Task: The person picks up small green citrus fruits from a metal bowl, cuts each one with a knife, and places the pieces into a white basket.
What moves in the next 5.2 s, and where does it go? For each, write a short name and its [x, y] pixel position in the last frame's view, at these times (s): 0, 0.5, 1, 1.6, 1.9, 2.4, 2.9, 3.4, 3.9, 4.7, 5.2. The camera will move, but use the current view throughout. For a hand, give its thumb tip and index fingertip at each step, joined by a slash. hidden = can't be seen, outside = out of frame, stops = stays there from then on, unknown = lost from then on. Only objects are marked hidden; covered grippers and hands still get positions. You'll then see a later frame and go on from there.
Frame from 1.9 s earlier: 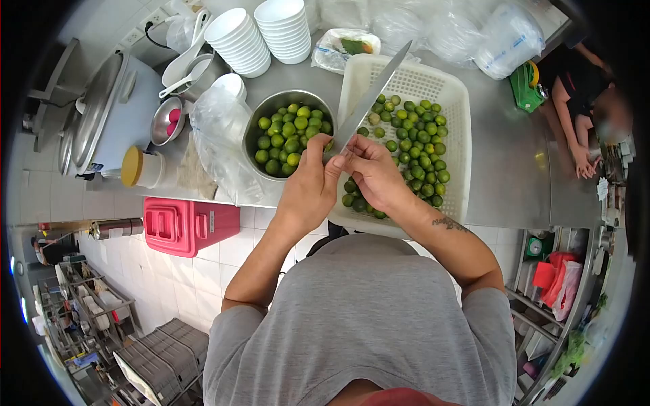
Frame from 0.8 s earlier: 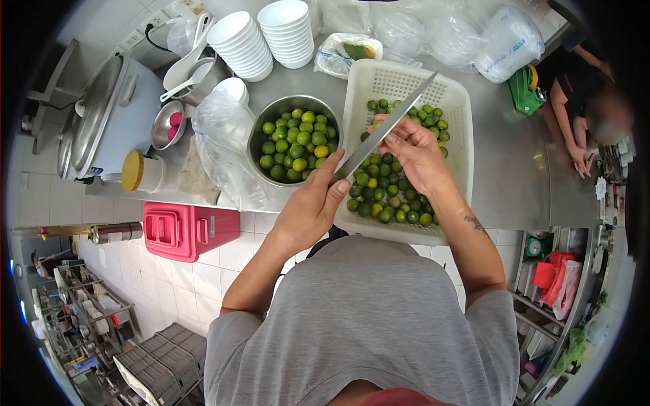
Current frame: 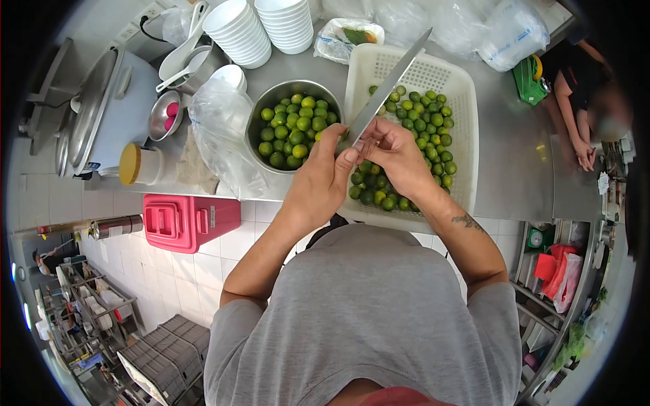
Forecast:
long kitchen knife: [372, 108] [307, 97] [372, 138] [369, 115] [360, 106] [320, 91] [324, 96] [362, 128] [375, 103] [327, 102] [369, 129]
small green citrus fruit: [346, 136] [295, 126] hidden hidden hidden hidden hidden hidden hidden hidden hidden
small green citrus fruit: hidden [364, 163] [382, 120] [352, 130] [332, 138] [300, 120] [301, 130] hidden hidden hidden hidden
small green citrus fruit: hidden hidden hidden hidden hidden [363, 161] [365, 130] [369, 109] [346, 132] hidden hidden
small green citrus fruit: hidden hidden hidden hidden hidden hidden hidden hidden hidden [367, 127] [371, 112]
left hand: [352, 149]/[343, 128] [297, 134]/[291, 118] [351, 177]/[340, 143] [349, 161]/[337, 125] [341, 143]/[329, 131] [311, 111]/[306, 111] [311, 129]/[309, 122] [342, 163]/[329, 135] [352, 141]/[343, 126] [312, 140]/[305, 123] [346, 170]/[335, 140]
right hand: [358, 143]/[356, 137] [362, 168]/[360, 156] [391, 123]/[383, 116] [356, 138]/[356, 132] [346, 141]/[343, 136] [370, 162]/[361, 155] [372, 131]/[363, 121] [377, 110]/[372, 105] [355, 143]/[350, 133] [369, 133]/[359, 122] [379, 114]/[370, 105]

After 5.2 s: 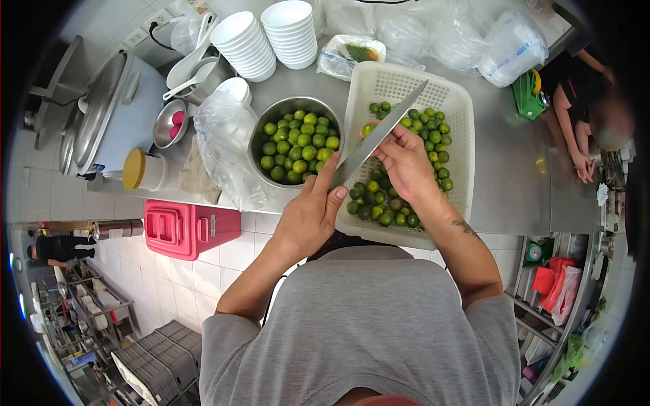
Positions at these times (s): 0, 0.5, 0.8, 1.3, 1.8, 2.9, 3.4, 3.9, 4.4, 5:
long kitchen knife: [367, 147] [368, 129] [369, 129] [335, 132] [363, 144] [352, 132] [327, 125] [366, 143] [372, 152] [364, 152]
small green citrus fruit: [370, 131] [350, 138] [338, 152] hidden hidden hidden hidden hidden hidden hidden
small green citrus fruit: hidden hidden hidden [373, 184] [380, 142] [326, 166] [310, 153] hidden hidden hidden
small green citrus fruit: hidden hidden hidden hidden hidden hidden [430, 127] [391, 127] [382, 128] [375, 126]
left hand: [343, 187]/[334, 157] [348, 169]/[336, 139] [349, 166]/[336, 148] [318, 165]/[309, 152] [341, 184]/[332, 156] [332, 171]/[321, 162] [310, 161]/[301, 154] [343, 184]/[338, 160] [350, 191]/[341, 163] [338, 195]/[331, 159]
right hand: [377, 133]/[368, 123] [356, 146]/[348, 136] [349, 160]/[342, 154] [378, 186]/[368, 176] [388, 145]/[375, 126] [332, 174]/[327, 168] [439, 137]/[427, 126] [400, 128]/[384, 120] [389, 130]/[379, 119] [383, 127]/[373, 118]

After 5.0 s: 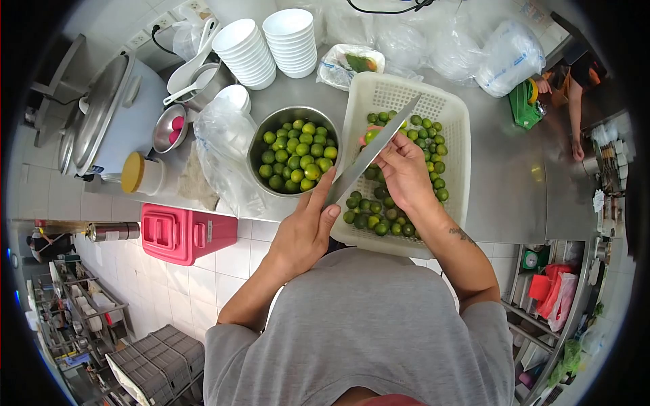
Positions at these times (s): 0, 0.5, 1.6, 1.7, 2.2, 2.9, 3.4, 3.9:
long kitchen knife: [362, 163] [350, 165] [349, 152] [347, 154] [290, 135] [347, 156] [364, 158] [321, 134]
small green citrus fruit: [373, 137] [363, 135] [345, 146] [343, 147] hidden hidden hidden hidden
pale yellowish citrus fruit: hidden hidden hidden hidden hidden [374, 136] [359, 148] hidden
left hand: [336, 206]/[329, 169] [323, 211]/[318, 174] [326, 198]/[316, 159] [326, 199]/[315, 160] [279, 177]/[273, 160] [326, 196]/[317, 162] [339, 200]/[328, 168] [305, 173]/[298, 151]
right hand: [380, 138]/[371, 129] [369, 137]/[361, 126] [351, 152]/[349, 138] [350, 154]/[346, 141] [358, 140]/[347, 122] [383, 135]/[372, 124] [365, 155]/[362, 142] [357, 149]/[348, 138]

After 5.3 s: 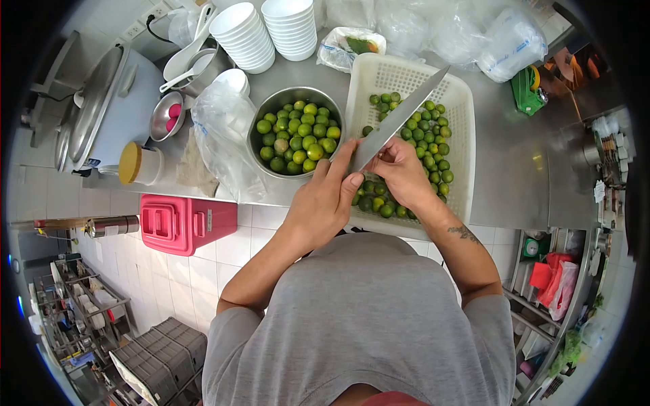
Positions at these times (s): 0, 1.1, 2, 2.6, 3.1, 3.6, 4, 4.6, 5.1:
long kitchen knife: [383, 133] [328, 106] [387, 128] [334, 116] [283, 103] [345, 127] [348, 140] [352, 125] [346, 103]
small green citrus fruit: hidden [378, 150] [365, 134] [307, 145] hidden hidden hidden hidden hidden
small green citrus fruit: hidden hidden hidden hidden [372, 101] [360, 119] [354, 124] [331, 134] [318, 138]
left hand: [357, 176]/[349, 140] [312, 147]/[300, 119] [356, 176]/[345, 136] [317, 151]/[308, 139] [271, 143]/[266, 128] [324, 171]/[313, 143] [325, 183]/[316, 152] [331, 174]/[318, 142] [326, 145]/[319, 135]
right hand: [366, 159]/[355, 143] [386, 168]/[380, 159] [371, 145]/[365, 128] [350, 138]/[342, 119] [370, 106]/[367, 93] [370, 118]/[353, 106] [366, 128]/[352, 115] [345, 143]/[338, 132] [337, 132]/[330, 130]

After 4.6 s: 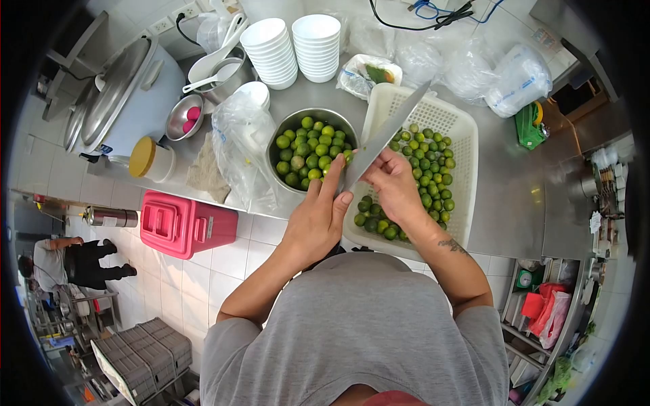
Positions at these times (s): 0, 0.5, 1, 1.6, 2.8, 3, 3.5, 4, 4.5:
long kitchen knife: [371, 150] [367, 130] [339, 121] [359, 142] [373, 142] [371, 137] [331, 108] [344, 129] [358, 140]
small green citrus fruit: hidden hidden [400, 133] [383, 123] [353, 152] [343, 160] hidden hidden hidden
small green citrus fruit: hidden hidden hidden hidden hidden hidden [393, 131] [385, 125] [377, 134]
left hand: [348, 193]/[337, 162] [346, 166]/[338, 156] [322, 154]/[316, 144] [334, 179]/[330, 152] [348, 180]/[339, 148] [350, 172]/[343, 151] [316, 137]/[308, 129] [323, 163]/[320, 146] [335, 179]/[333, 155]
right hand: [362, 166]/[356, 155] [355, 155]/[349, 152] [404, 135]/[401, 130] [389, 126]/[381, 112] [358, 162]/[348, 148] [354, 166]/[344, 154] [400, 128]/[394, 122] [392, 126]/[380, 116] [386, 137]/[372, 124]

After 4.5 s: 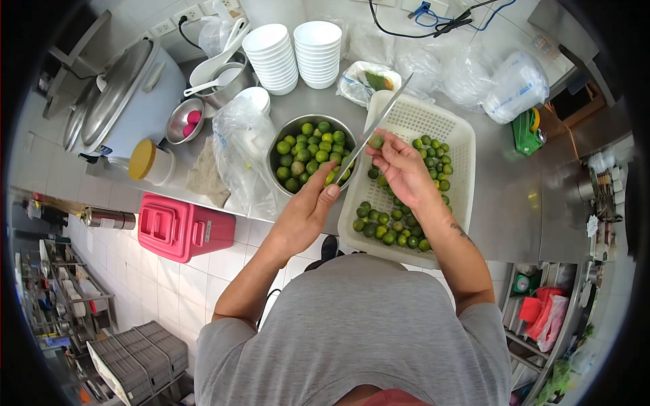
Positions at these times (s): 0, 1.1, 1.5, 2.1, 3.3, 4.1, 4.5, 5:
long kitchen knife: [359, 147] [369, 148] [338, 133] [329, 148] [372, 159] [373, 149] [340, 124] [360, 150]
small green citrus fruit: [377, 141] [345, 167] hidden hidden hidden hidden hidden hidden
small green citrus fruit: hidden hidden hidden [391, 126] [381, 157] [348, 172] hidden hidden
small green citrus fruit: hidden hidden hidden hidden hidden hidden [394, 152] [374, 149]
left hand: [336, 185]/[334, 162] [347, 190]/[339, 157] [324, 171]/[313, 152] [318, 182]/[307, 155] [354, 190]/[349, 163] [351, 176]/[349, 169] [324, 155]/[316, 142] [337, 185]/[335, 163]
right hand: [385, 144]/[372, 131] [351, 175]/[341, 162] [358, 135]/[350, 117] [384, 118]/[383, 113] [390, 155]/[380, 143] [362, 168]/[352, 168] [394, 152]/[390, 143] [381, 146]/[374, 133]

